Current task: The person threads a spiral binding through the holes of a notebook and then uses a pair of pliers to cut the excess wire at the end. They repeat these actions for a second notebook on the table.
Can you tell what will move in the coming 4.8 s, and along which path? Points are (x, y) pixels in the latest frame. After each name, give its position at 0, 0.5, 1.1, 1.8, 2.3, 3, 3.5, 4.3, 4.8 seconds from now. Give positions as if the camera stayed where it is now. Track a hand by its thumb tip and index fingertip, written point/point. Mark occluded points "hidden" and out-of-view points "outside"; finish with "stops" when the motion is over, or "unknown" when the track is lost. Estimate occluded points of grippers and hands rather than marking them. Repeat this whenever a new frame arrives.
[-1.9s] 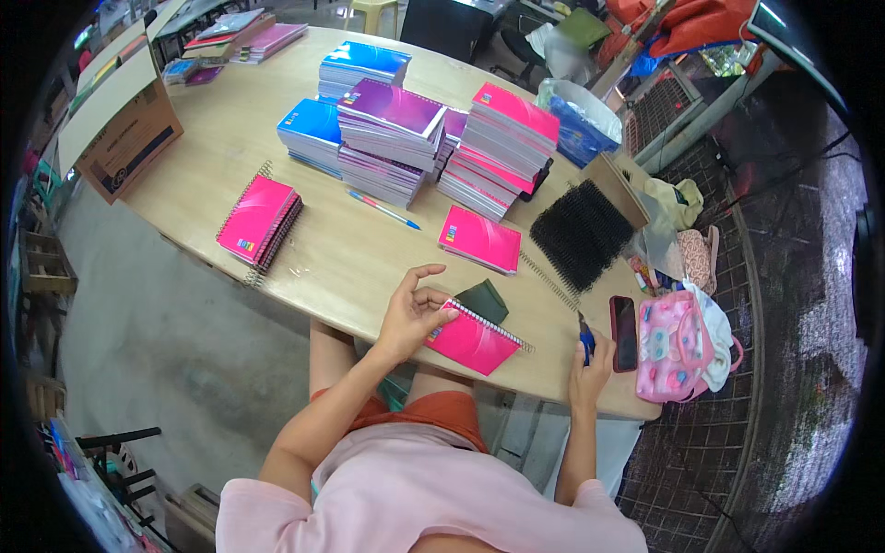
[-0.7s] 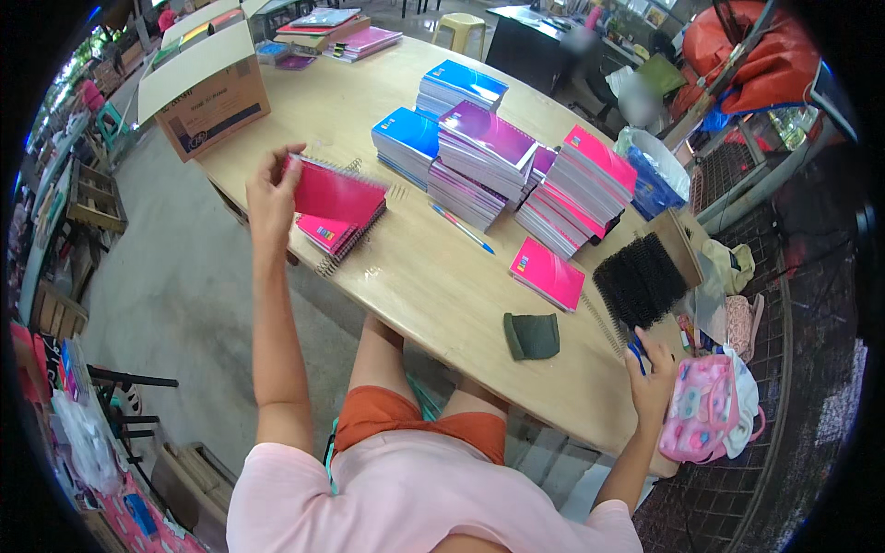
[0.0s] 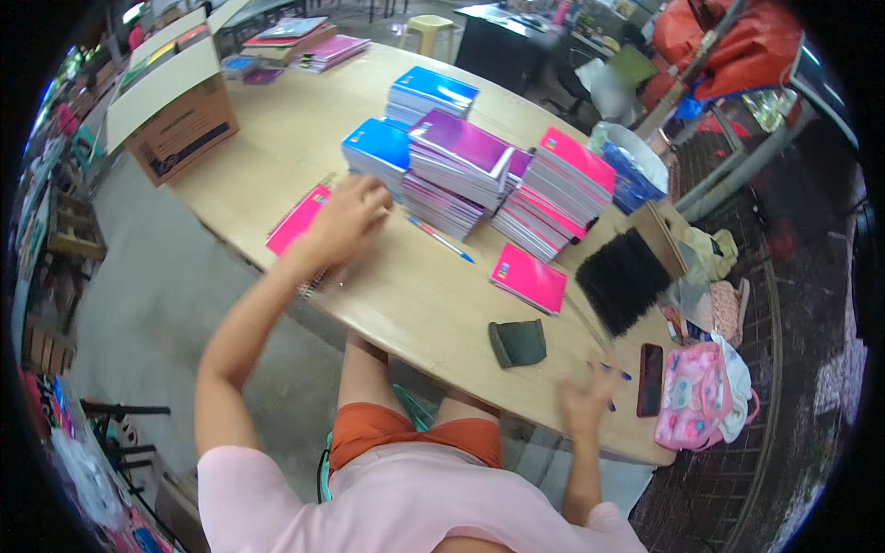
dark green rubber pad: (517, 343) (517, 343) (517, 343) (517, 343) (517, 343) (517, 343) (517, 343) (577, 363) (559, 368)
pink notebook: (528, 278) (520, 273) (491, 324) (492, 326) (493, 328) (499, 344) (495, 361) (513, 363) (517, 367)
black spiral coil: (586, 324) (575, 310) (552, 336) (554, 338) (547, 339) (540, 358) (527, 378) (554, 393) (546, 390)
left hand: (384, 214)/(387, 206) (494, 257)/(484, 244) (486, 324)/(477, 303) (488, 320)/(476, 304) (488, 322)/(476, 306) (493, 338)/(481, 324) (492, 362)/(479, 343) (516, 369)/(500, 335) (519, 373)/(504, 337)
right hand: (561, 378)/(590, 352) (572, 322)/(582, 309) (552, 338)/(547, 329) (549, 340)/(547, 328) (544, 341)/(541, 332) (533, 360)/(537, 352) (529, 378)/(538, 355) (595, 355)/(559, 355) (571, 364)/(544, 361)

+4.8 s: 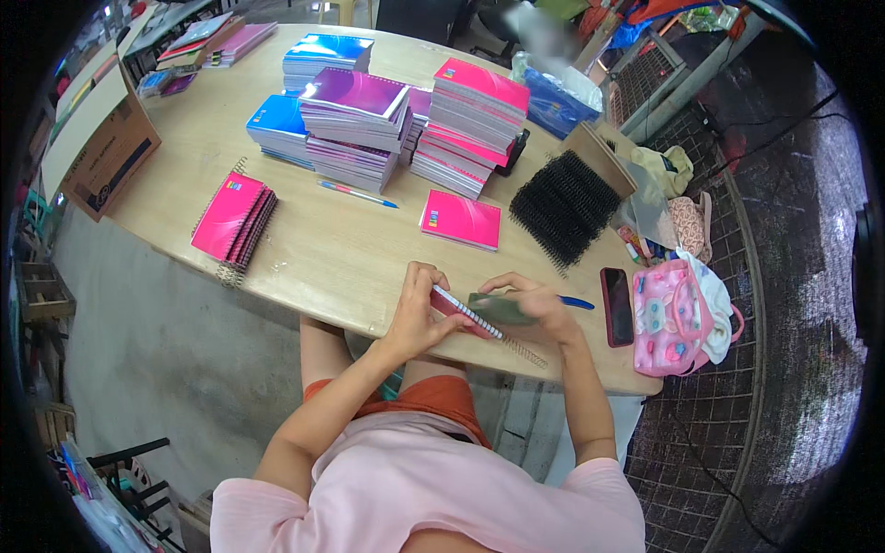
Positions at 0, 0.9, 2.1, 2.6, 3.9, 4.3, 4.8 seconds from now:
blue-handled pliers: (573, 303) (573, 303) (463, 312) (446, 294) (556, 315) (569, 323) (569, 323)
dark green rubber pad: (502, 308) (469, 285) (469, 285) (469, 285) (469, 285) (469, 285) (505, 292)
pink notebook: (462, 314) (453, 316) (448, 333) (443, 334) (233, 210) (241, 202) (229, 215)
black spiral coil: (498, 335) (471, 305) (459, 304) (466, 323) (219, 196) (229, 174) (224, 185)
left hand: (468, 321)/(442, 284) (430, 293)/(417, 253) (443, 298)/(417, 238) (428, 297)/(405, 239) (208, 232)/(192, 226) (270, 245)/(232, 161) (309, 228)/(277, 162)
right hand: (519, 302)/(491, 303) (511, 298)/(520, 258) (453, 313)/(476, 280) (488, 281)/(464, 259) (553, 321)/(579, 299) (516, 307)/(544, 273) (490, 314)/(530, 266)

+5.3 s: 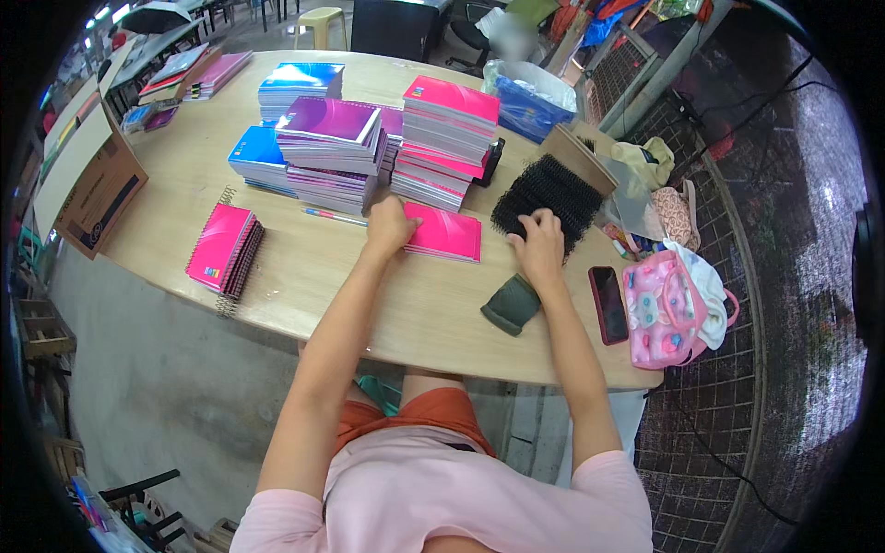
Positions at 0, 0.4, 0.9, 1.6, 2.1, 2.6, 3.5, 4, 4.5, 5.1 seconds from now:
blue-handled pliers: (545, 329) (545, 329) (545, 329) (545, 329) (545, 329) (545, 329) (545, 329) (545, 329) (545, 329) (560, 302)
dark green rubber pad: (510, 304) (510, 304) (510, 304) (510, 304) (510, 304) (519, 308) (493, 310) (459, 319) (453, 296) (451, 302)
pink notebook: (442, 231) (413, 294) (423, 301) (421, 301) (427, 304) (431, 323) (455, 332) (447, 333) (458, 332) (450, 340)
black spiral coil: hidden (534, 254) (489, 302) (482, 306) (477, 304) (499, 350) (491, 348) (464, 342) (477, 327) (467, 326)
left hand: (418, 222)/(399, 211) (380, 294)/(396, 269) (423, 301)/(405, 286) (424, 300)/(403, 285) (428, 300)/(407, 286) (432, 329)/(411, 305) (464, 336)/(436, 300) (426, 314)/(416, 277) (431, 313)/(418, 275) (426, 314)/(402, 256)
right hand: (517, 234)/(523, 224) (532, 254)/(525, 231) (484, 306)/(478, 297) (477, 314)/(472, 300) (467, 313)/(469, 298) (521, 296)/(549, 284) (519, 305)/(491, 304) (476, 311)/(469, 309) (466, 304)/(464, 288) (552, 314)/(570, 294)

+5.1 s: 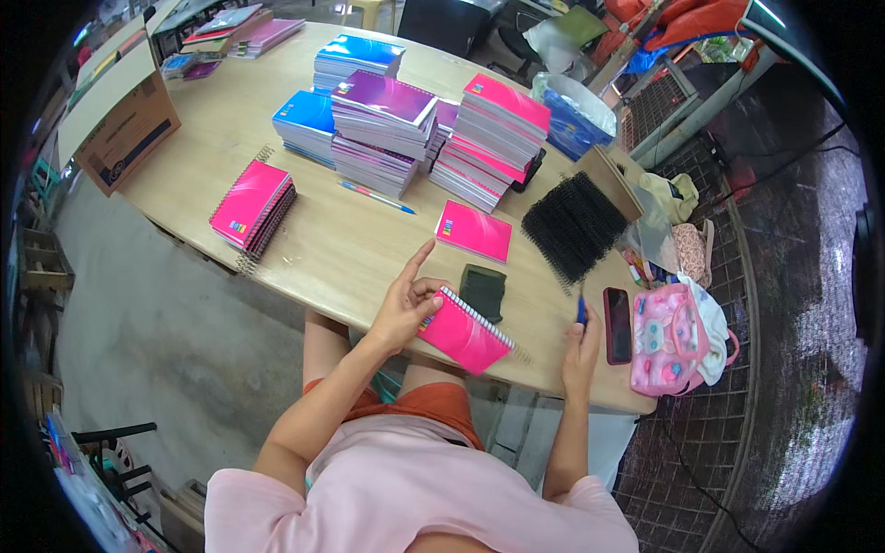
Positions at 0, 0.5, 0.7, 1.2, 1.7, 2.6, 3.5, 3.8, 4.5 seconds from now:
blue-handled pliers: (581, 310) (476, 283) (461, 277) (493, 270) (563, 312) (584, 330) stops
pink notebook: (465, 333) (450, 330) (449, 331) (388, 277) (246, 214) (247, 203) stops
pink notebook: (473, 231) (473, 231) (473, 231) (473, 231) (473, 231) (470, 230) (454, 285) (458, 288) (456, 303)
black spiral coil: (483, 322) (474, 316) (472, 318) (397, 249) (263, 225) (263, 216) stops
black spiral coil: hidden hidden hidden hidden hidden hidden hidden (572, 241) (515, 314)
left hand: (444, 304)/(429, 243) (434, 299)/(409, 238) (432, 299)/(409, 238) (358, 256)/(341, 219) (281, 167)/(280, 169) (449, 212)/(427, 197) (435, 284)/(435, 265) (456, 287)/(440, 266) (458, 304)/(437, 280)
right hand: (564, 323)/(582, 307) (488, 297)/(479, 264) (486, 290)/(470, 264) (518, 287)/(526, 243) (566, 320)/(578, 302) (517, 299)/(527, 277) (542, 245)/(549, 239) (573, 231)/(572, 220) (511, 319)/(509, 311)

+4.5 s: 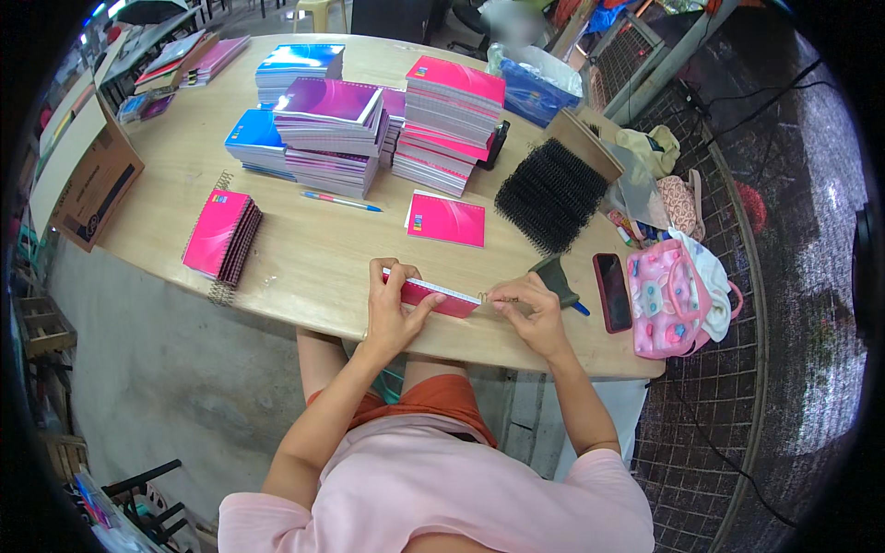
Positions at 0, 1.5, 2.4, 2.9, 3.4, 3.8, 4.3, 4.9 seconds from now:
dark green rubber pad: (555, 279) (555, 279) (555, 279) (548, 272) (503, 299) (498, 308) (467, 295) (471, 289)
pink notebook: (437, 297) (436, 297) (432, 299) (438, 308) (437, 307) (454, 314) (460, 313) (461, 319)
black spiral coil: (501, 299) (498, 303) (481, 302) (506, 322) (505, 344) (506, 336) (485, 322) (478, 319)
left hand: (441, 297)/(415, 276) (438, 293)/(413, 277) (438, 297)/(414, 279) (448, 313)/(420, 288) (450, 316)/(419, 281) (464, 322)/(433, 282) (463, 319)/(436, 272) (431, 299)/(420, 256)
right hand: (497, 304)/(494, 297) (488, 308)/(487, 297) (470, 308)/(476, 297) (534, 272)/(564, 264) (503, 298)/(488, 288) (527, 288)/(489, 279) (492, 291)/(478, 289) (485, 286)/(467, 283)

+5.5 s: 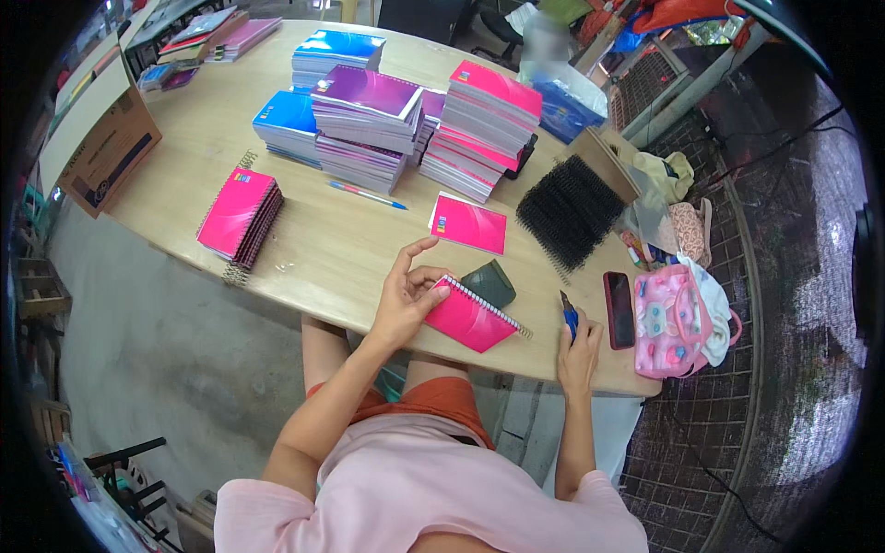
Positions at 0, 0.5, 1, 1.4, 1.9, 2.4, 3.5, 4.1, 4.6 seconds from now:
blue-handled pliers: (570, 315) (494, 292) (493, 298) (596, 302) (582, 332) stops
dark green rubber pad: (489, 285) (489, 285) (489, 285) (489, 285) (489, 285) (503, 297) (561, 325) stops
pink notebook: (470, 317) (465, 329) (464, 331) (237, 192) (236, 207) stops
pink notebook: (469, 224) (469, 224) (469, 224) (469, 224) (469, 224) (467, 224) (454, 277) (454, 284) (454, 285)
black spiral coil: (487, 306) (487, 317) (483, 317) (215, 177) (220, 190) stops
black spiral coil: hidden hidden hidden hidden hidden hidden (565, 235) (519, 289) (516, 293)
left hand: (449, 293)/(433, 241) (450, 296)/(435, 244) (445, 298)/(424, 245) (210, 209)/(201, 189) (206, 225)/(195, 210) (441, 221)/(419, 197) (444, 276)/(439, 257) (449, 282)/(439, 266) (451, 283)/(439, 267)
right hand: (560, 329)/(580, 313) (502, 299)/(489, 267) (500, 309)/(497, 274) (586, 310)/(594, 284) (575, 337)/(591, 317) (477, 322)/(496, 283) (560, 230)/(564, 219) (513, 294)/(508, 284) (511, 302)/(508, 292)

